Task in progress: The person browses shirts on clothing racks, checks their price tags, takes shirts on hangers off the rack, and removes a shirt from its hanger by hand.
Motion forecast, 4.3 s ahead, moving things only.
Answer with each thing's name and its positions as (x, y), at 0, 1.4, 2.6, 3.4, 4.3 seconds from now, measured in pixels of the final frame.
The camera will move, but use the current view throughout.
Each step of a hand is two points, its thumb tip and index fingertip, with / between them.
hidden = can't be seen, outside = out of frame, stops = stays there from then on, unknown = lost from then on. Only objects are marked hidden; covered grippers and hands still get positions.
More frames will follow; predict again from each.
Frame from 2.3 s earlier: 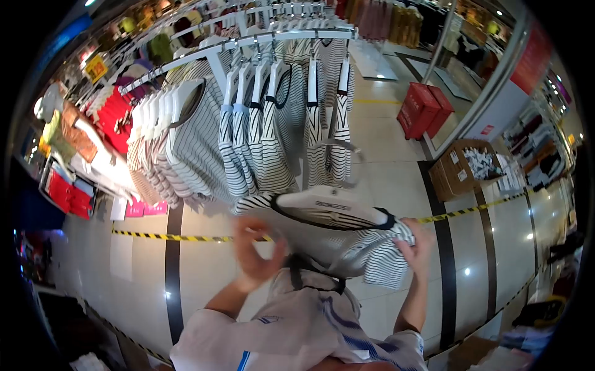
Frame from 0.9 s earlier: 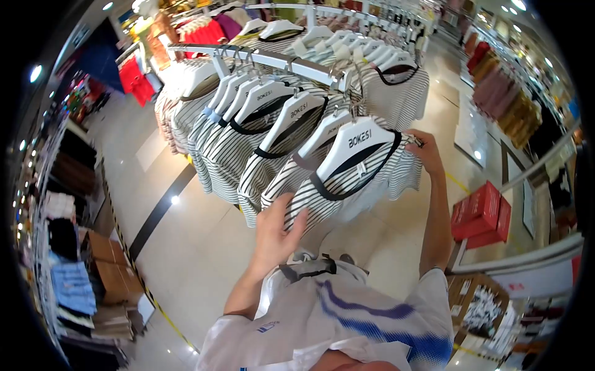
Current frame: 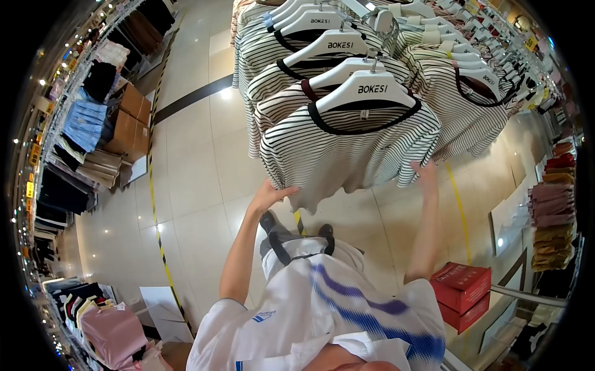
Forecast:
black-collared striped shirt on hanger: (346, 158) (337, 150) (360, 162) (372, 178) (353, 171)
left hand: (297, 191)/(292, 176) (297, 207)/(299, 205) (364, 224)/(353, 206) (326, 197)/(337, 197) (240, 208)/(249, 203)
right hand: (411, 162)/(415, 147) (370, 189)/(367, 190) (373, 201)/(371, 201) (391, 196)/(384, 194) (409, 162)/(399, 165)

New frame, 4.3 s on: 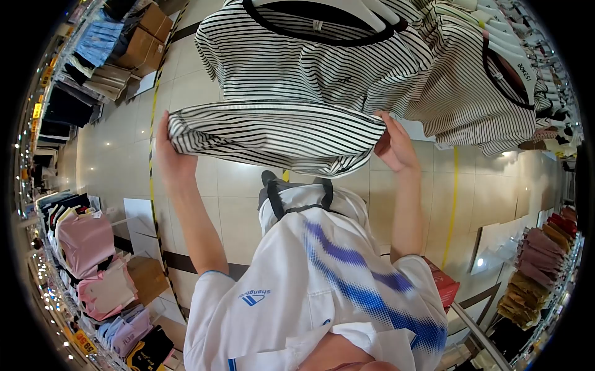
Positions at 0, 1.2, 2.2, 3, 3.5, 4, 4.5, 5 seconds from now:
black-collared striped shirt on hanger: (297, 97) (315, 110) (351, 110) (304, 113) (308, 106) (313, 107) (313, 94) (320, 87)
left hand: (167, 116)/(176, 111) (260, 40)/(266, 30) (299, 97)/(294, 58) (192, 88)/(203, 77) (177, 80)/(195, 71) (179, 90)/(188, 65) (217, 140)/(214, 127) (253, 155)/(250, 154)
right hand: (386, 114)/(372, 112) (406, 106)/(398, 92) (493, 113)/(479, 86) (500, 108)/(483, 78) (488, 101)/(497, 76) (488, 118)/(505, 88) (424, 161)/(431, 132) (395, 153)/(401, 140)

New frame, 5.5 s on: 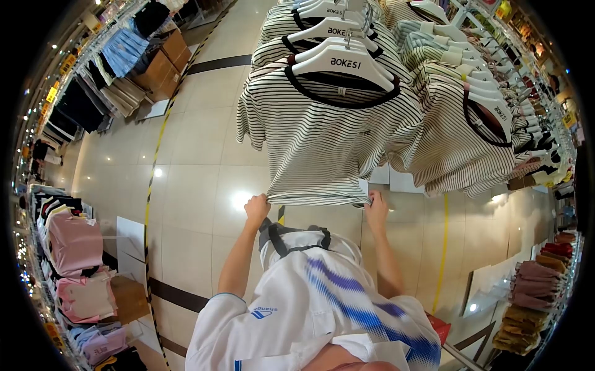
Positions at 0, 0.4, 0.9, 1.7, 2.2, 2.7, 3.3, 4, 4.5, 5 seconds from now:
black-collared striped shirt on hanger: (325, 134) (309, 132) (324, 114) (342, 133) (345, 119) stops
white paper price tag: hidden hidden hidden (368, 161) (348, 105) (366, 92) (346, 118) (330, 117) (323, 122) (322, 122)
left hand: (266, 201)/(264, 200) (284, 213)/(272, 202) (298, 162)/(294, 156) (342, 94)/(337, 84) (342, 72)/(340, 78) (341, 93)/(341, 95) (333, 128)/(332, 135) (335, 144)/(331, 124) (317, 131)/(328, 127) (313, 128)/(324, 128)
right hand: (368, 203)/(372, 193) (365, 122)/(365, 113) (336, 85)/(338, 86) (362, 111)/(354, 110) (356, 110)/(358, 98) (377, 93)/(366, 98) (360, 117)/(349, 125) (339, 131)/(333, 126) (346, 138)/(344, 127) (335, 134)/(334, 126)

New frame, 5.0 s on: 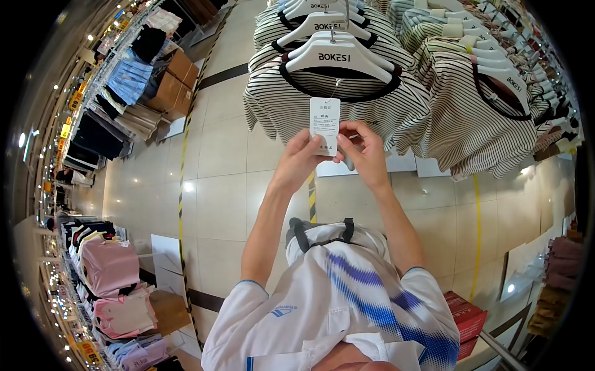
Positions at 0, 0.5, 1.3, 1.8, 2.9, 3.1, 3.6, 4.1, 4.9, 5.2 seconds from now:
black-collared striped shirt on hanger: (344, 113) (344, 113) (334, 127) (336, 126) (340, 129) (340, 126) (326, 125) (345, 125) (424, 195) (443, 188)
brown-collared striped shirt on hanger: (400, 71) (400, 71) (400, 71) (400, 71) (400, 71) (400, 71) (400, 71) (400, 71) (338, 114) (279, 139)
left hand: (317, 134)/(328, 131) (325, 140)/(328, 129) (320, 120)/(316, 104) (269, 94)/(256, 80) (270, 132)/(272, 142) (276, 137)/(276, 144) (278, 164)/(274, 166) (254, 147)/(252, 151) (313, 52)/(302, 45) (222, 115)/(218, 105)
right hand: (339, 136)/(338, 128) (344, 128)/(345, 118) (353, 98)/(356, 84) (413, 101)/(419, 88) (420, 129)/(423, 125) (427, 101)/(434, 83) (386, 76)/(394, 62) (416, 78)/(421, 64) (480, 180)/(487, 167) (497, 172)/(503, 159)

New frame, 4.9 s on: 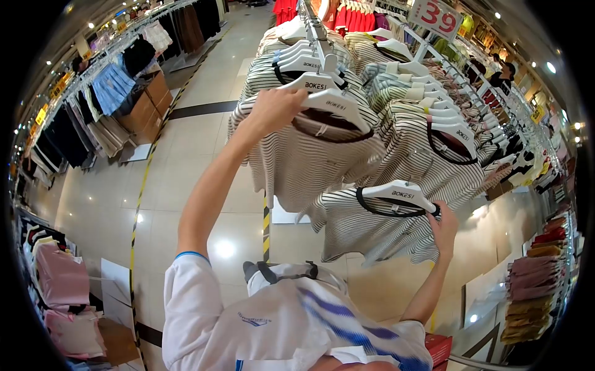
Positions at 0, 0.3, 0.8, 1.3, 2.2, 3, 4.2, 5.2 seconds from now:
black-collared striped shirt on hanger: (381, 230) (397, 225) (327, 156) (315, 153) (373, 208) (287, 195) (324, 195) (328, 196)
brown-collared striped shirt on hanger: (311, 162) (265, 176) (239, 217) (258, 228) (278, 230) (289, 227) (338, 217) (343, 217)
black-collared striped shirt on hanger: (270, 85) (270, 85) (270, 85) (270, 85) (270, 85) (270, 85) (364, 159) (314, 184)
left hand: (303, 107)/(296, 100) (217, 147)/(216, 136) (183, 182)/(179, 174) (195, 198)/(193, 186) (238, 216)/(236, 206) (243, 214)/(246, 199) (280, 215)/(279, 202) (288, 220)/(298, 202)
right hand: (430, 215)/(435, 203) (445, 207)/(450, 196) (389, 121)/(393, 112) (368, 114)/(374, 106) (418, 202)/(424, 191) (332, 171)/(333, 148) (402, 171)/(404, 152) (356, 179)/(349, 165)

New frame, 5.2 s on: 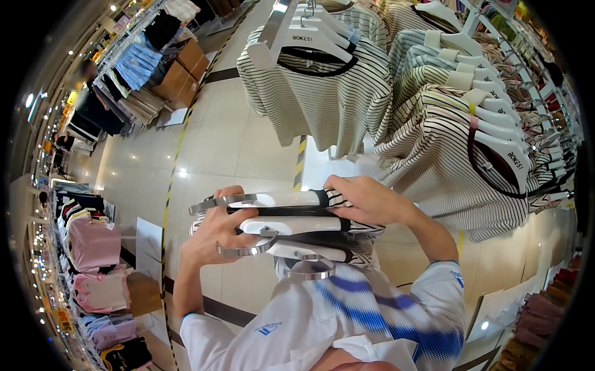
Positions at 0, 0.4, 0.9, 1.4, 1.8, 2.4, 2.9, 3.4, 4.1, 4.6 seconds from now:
black-collared striped shirt on hanger: (297, 225) (309, 223) (311, 217) (314, 215) (314, 213) (311, 210) (300, 209) (292, 205) (295, 210) (289, 202)
brown-collared striped shirt on hanger: (311, 251) (312, 252) (319, 245) (320, 242) (320, 240) (319, 236) (311, 238) (301, 235) (303, 237) (297, 239)
black-collared striped shirt on hanger: (293, 200) (300, 196) (300, 192) (306, 190) (306, 189) (300, 186) (293, 185) (290, 178) (299, 166) (314, 123)
black-collared striped shirt on hanger: (316, 102) (316, 102) (325, 97) (313, 115) (305, 135) (321, 111) (320, 96) stops
left hand: (245, 248)/(251, 235) (244, 247)/(249, 228) (244, 251)/(248, 234) (247, 238)/(253, 214) (249, 233)/(253, 208) (248, 236)/(257, 213) (245, 240)/(251, 226) (244, 231)/(249, 222) (239, 229)/(242, 225) (246, 226)/(241, 219)
right hand: (334, 211)/(331, 190) (362, 74)/(372, 56) (353, 74)/(365, 65) (363, 135)/(372, 120) (359, 149)/(370, 130) (372, 90)/(379, 77) (358, 67)/(368, 58) (349, 128)/(345, 99) (373, 165)/(376, 146) (370, 79)/(375, 70)

